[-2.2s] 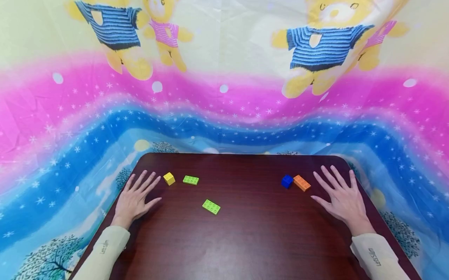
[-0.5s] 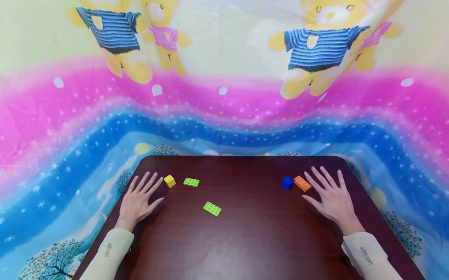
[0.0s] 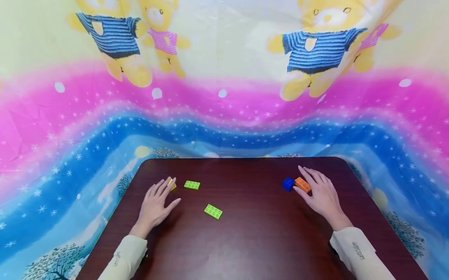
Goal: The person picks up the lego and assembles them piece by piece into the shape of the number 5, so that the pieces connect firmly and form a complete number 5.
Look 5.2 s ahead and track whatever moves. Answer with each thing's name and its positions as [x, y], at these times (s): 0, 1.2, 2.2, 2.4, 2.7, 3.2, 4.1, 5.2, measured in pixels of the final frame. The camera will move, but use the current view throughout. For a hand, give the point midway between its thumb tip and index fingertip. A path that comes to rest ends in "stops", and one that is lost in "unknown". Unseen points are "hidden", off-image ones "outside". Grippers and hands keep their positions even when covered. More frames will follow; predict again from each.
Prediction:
lime green flat lego plate: [213, 212] [213, 212] [215, 212] [217, 212] [223, 211] [236, 213] [242, 224] [240, 226]
left hand: [178, 191] [211, 209] [212, 213] [214, 213] [221, 212] [232, 215] [238, 225] [238, 228]
right hand: [299, 179] [291, 179] stops

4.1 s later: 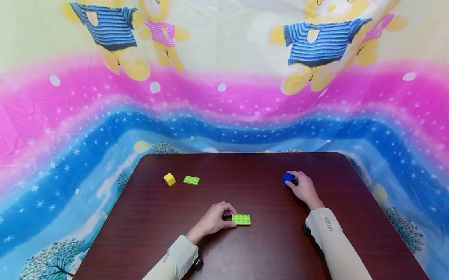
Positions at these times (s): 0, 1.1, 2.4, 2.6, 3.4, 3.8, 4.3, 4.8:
blue square lego brick: [288, 178] [289, 178] [269, 187] [263, 192] [247, 213] [245, 216] stops
right hand: [290, 177] [290, 178] [269, 187] [262, 192] [246, 214] [244, 216] stops

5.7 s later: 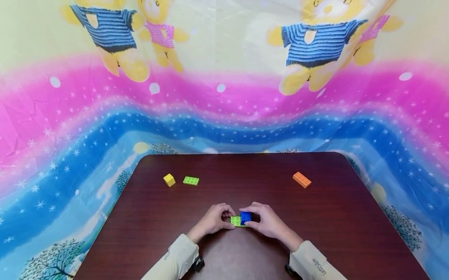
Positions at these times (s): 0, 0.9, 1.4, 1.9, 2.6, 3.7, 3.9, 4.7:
right hand: [244, 218] [244, 219] [243, 218] [244, 219] [243, 218] [291, 179] [297, 177] [308, 181]

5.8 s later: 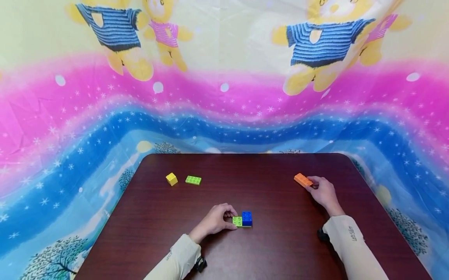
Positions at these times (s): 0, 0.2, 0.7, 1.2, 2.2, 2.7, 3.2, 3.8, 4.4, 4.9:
orange long lego brick: [303, 180] [301, 180] [290, 180] [274, 184] [259, 192] [250, 197] [246, 205] [243, 210] stops
right hand: [311, 183] [309, 183] [298, 183] [281, 186] unknown

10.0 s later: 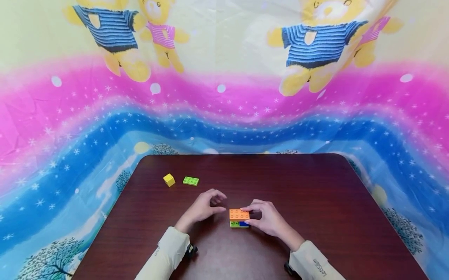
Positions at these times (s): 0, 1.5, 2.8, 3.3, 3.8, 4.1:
yellow square lego brick: [169, 180] [169, 180] [172, 179] [181, 173] [191, 172] [196, 175]
left hand: [227, 205] [166, 176] [175, 178] [184, 173] [194, 172] [200, 174]

